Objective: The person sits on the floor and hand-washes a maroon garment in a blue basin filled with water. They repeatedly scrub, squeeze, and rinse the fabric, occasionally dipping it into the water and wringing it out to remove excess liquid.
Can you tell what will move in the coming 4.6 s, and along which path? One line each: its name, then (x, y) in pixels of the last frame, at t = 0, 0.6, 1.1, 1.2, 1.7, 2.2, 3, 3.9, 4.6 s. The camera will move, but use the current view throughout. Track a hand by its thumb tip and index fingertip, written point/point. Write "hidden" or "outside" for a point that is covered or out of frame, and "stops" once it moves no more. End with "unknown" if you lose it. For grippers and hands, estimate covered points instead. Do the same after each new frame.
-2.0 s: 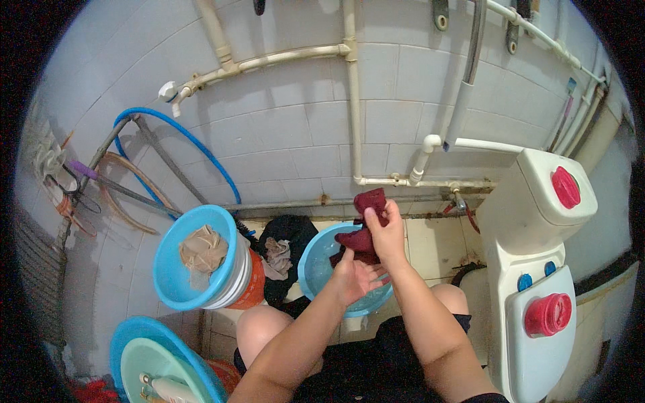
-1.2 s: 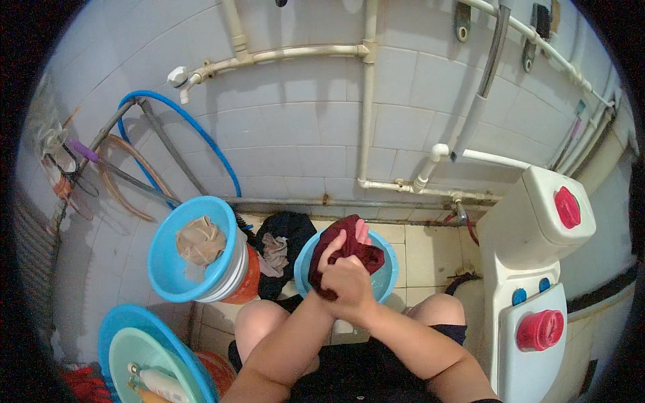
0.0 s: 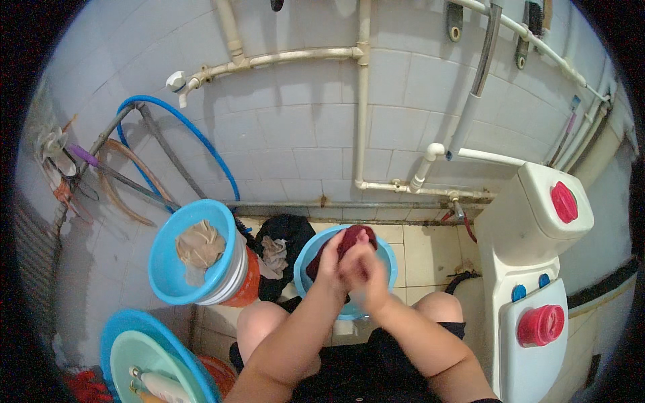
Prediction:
maroon garment: (341, 247) (334, 240) (349, 253) (350, 245) (359, 245) (355, 250) (344, 238) (332, 257) (345, 247)
left hand: (343, 227)/(360, 228) (337, 233)/(354, 225) (344, 234)/(361, 228) (334, 225)/(352, 219) (355, 243)/(375, 253) (353, 246)/(364, 238) (318, 223)/(346, 219) (342, 242)/(355, 238) (318, 237)/(329, 233)
right hand: (345, 254)/(347, 255) (331, 262)/(334, 257) (376, 214)/(372, 218) (373, 226)/(363, 225) (394, 208)/(388, 215) (360, 222)/(362, 229) (338, 258)/(349, 238) (344, 247)/(350, 243) (369, 235)/(363, 230)

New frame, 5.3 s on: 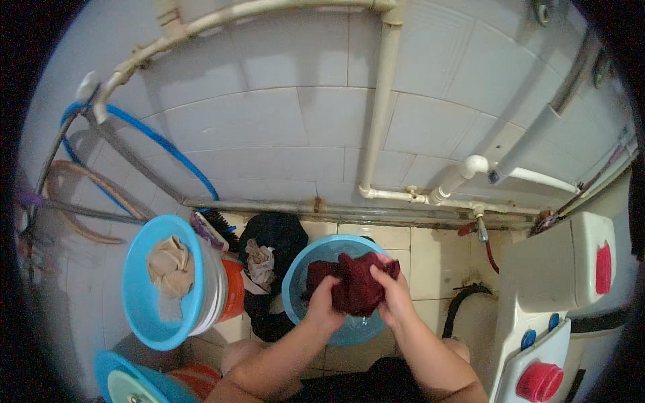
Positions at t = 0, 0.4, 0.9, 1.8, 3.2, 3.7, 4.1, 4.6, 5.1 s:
maroon garment: (354, 282) (354, 311) (360, 311) (360, 264) (337, 297) (344, 296) (362, 303) (375, 303) (354, 285)
left hand: (340, 277)/(347, 270) (342, 312)/(354, 308) (343, 306)/(351, 298) (346, 253)/(369, 257) (326, 257)/(352, 272) (337, 276)/(349, 277) (369, 313)/(368, 278) (324, 267)/(372, 275) (333, 259)/(341, 253)
right hand: (375, 267)/(375, 255) (377, 309)/(378, 296) (385, 302)/(385, 289) (343, 316)/(337, 307) (322, 330)/(329, 325) (308, 328)/(326, 329) (407, 272)/(370, 277) (366, 320)/(364, 293) (372, 299)/(386, 265)

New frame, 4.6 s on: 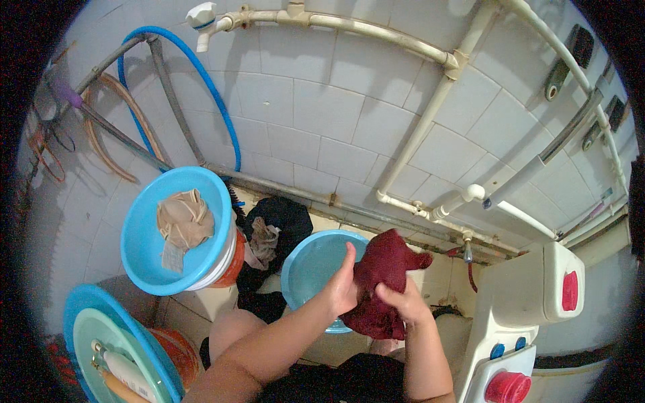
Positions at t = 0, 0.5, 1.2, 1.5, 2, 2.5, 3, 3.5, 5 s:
maroon garment: (383, 280) (367, 263) (367, 272) (389, 256) (376, 275) (362, 274) (348, 279) (371, 270) (367, 262)
left hand: (345, 243)/(380, 260) (353, 239)/(359, 236) (360, 239)/(377, 238) (379, 261)/(384, 251) (373, 266)/(367, 254) (351, 240)/(378, 258) (350, 256)/(356, 263) (363, 242)/(383, 255) (369, 265)/(380, 264)
right hand: (378, 289)/(375, 270) (383, 275)/(399, 247) (402, 253)/(380, 245) (417, 261)/(406, 236) (368, 270)/(380, 252) (342, 312)/(344, 304) (355, 275)/(361, 276) (397, 265)/(396, 266) (350, 282)/(358, 284)

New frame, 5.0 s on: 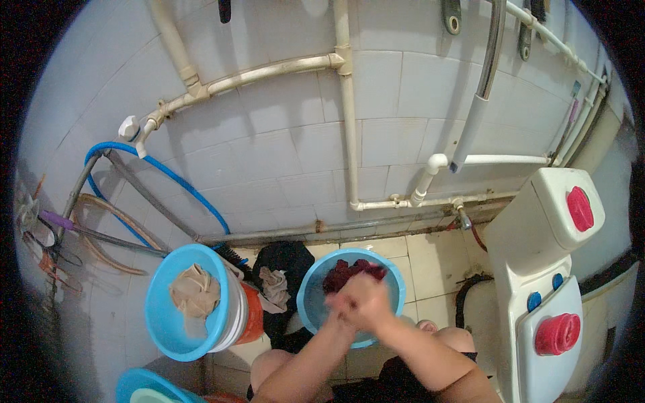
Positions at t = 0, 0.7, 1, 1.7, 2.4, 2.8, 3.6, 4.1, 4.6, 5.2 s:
maroon garment: (351, 274) (331, 286) (360, 273) (348, 284) (354, 283) (343, 271) (352, 286) (390, 286) stops
left hand: (356, 276)/(367, 271) (342, 280)/(353, 267) (344, 270)/(355, 260) (354, 272)/(384, 279) (350, 270)/(363, 259) (332, 259)/(337, 244) (357, 279)/(369, 271) (383, 265)/(396, 263) (380, 265)/(397, 260) (381, 264)/(395, 257)
right hand: (339, 299)/(347, 298) (350, 278)/(342, 261) (378, 250)/(368, 243) (377, 268)/(379, 271) (349, 273)/(355, 274) (367, 263)/(364, 249) (371, 256)/(371, 254) (425, 260)/(423, 254) (577, 318)/(577, 315) (541, 348)/(540, 343)

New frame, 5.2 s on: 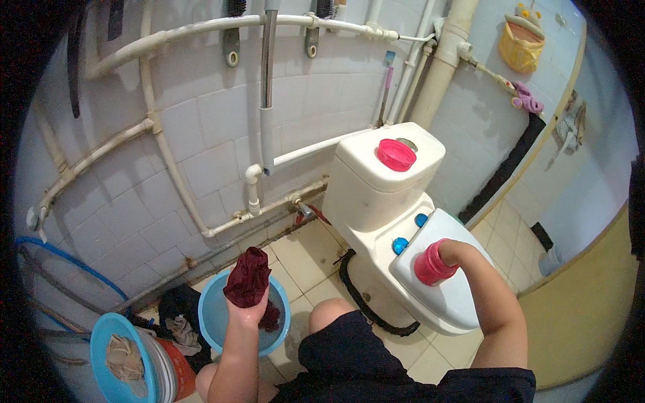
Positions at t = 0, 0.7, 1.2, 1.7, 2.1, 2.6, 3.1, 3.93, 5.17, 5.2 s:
maroon garment: (249, 279) (252, 283) (232, 295) (207, 307) (208, 309) (219, 297) (229, 288) (214, 307) (205, 315) (208, 315)
left hand: (235, 268)/(244, 259) (237, 270)/(251, 260) (226, 281)/(232, 272) (216, 284)/(223, 277) (213, 289)/(218, 276) (215, 283)/(220, 271) (236, 285)/(259, 279) (218, 285)/(223, 273) (216, 296)/(221, 295) (220, 294)/(225, 292)
right hand: (435, 278)/(433, 275) (325, 261)/(322, 252) (232, 266)/(226, 266) (221, 303)/(207, 293) (209, 299)/(201, 287) (223, 265)/(211, 269) (240, 241)/(239, 234) (217, 283)/(225, 279) (209, 324)/(210, 320) (213, 303)/(213, 301)

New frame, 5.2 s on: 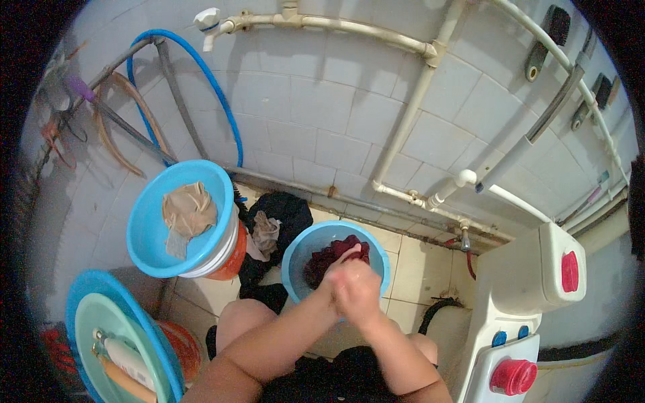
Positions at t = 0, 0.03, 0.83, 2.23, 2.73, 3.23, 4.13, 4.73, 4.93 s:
maroon garment: (333, 260) (332, 260) (351, 263) (356, 257) (327, 260) (359, 255) (346, 263) (353, 257) (351, 253)
left hand: (356, 252)/(365, 257) (359, 252)/(368, 256) (354, 235)/(375, 252) (350, 234)/(371, 243) (341, 246)/(353, 255) (338, 226)/(353, 232) (348, 241)/(355, 245) (363, 241)/(372, 253) (363, 245)/(367, 248)
right hand: (333, 275)/(335, 271) (353, 258)/(353, 255) (334, 293)/(342, 292) (384, 252)/(388, 252) (340, 261)/(344, 259) (395, 235)/(379, 233) (362, 243)/(366, 258) (348, 274)/(345, 277) (364, 256)/(364, 250)

